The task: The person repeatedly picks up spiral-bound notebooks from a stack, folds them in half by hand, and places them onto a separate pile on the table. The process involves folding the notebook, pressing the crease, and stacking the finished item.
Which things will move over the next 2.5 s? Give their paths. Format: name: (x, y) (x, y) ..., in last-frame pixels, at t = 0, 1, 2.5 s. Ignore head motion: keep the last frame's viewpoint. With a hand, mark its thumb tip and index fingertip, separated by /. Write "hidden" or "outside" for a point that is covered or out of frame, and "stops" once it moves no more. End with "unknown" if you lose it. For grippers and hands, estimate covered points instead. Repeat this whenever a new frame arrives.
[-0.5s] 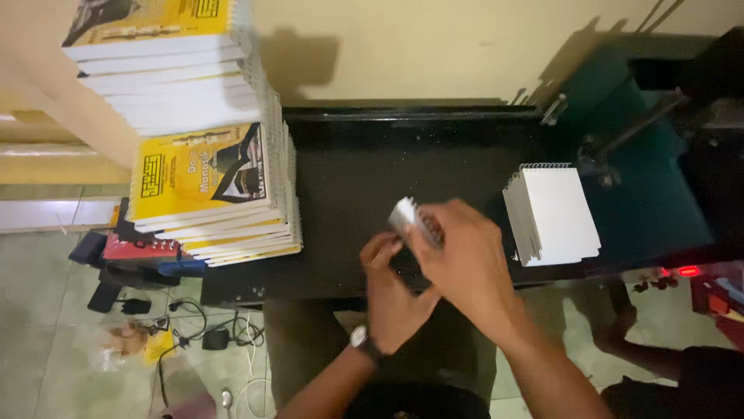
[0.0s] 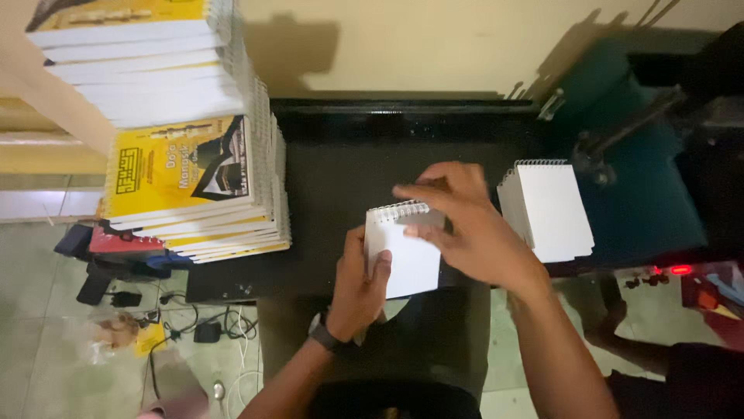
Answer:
small white spiral-bound notebook: (403, 250) (392, 226) (389, 150)
left hand: (384, 254)/(376, 229) (376, 250)/(362, 218) (378, 185)/(373, 162)
right hand: (411, 229)/(405, 196) (390, 201)/(392, 166) (399, 185)/(401, 162)

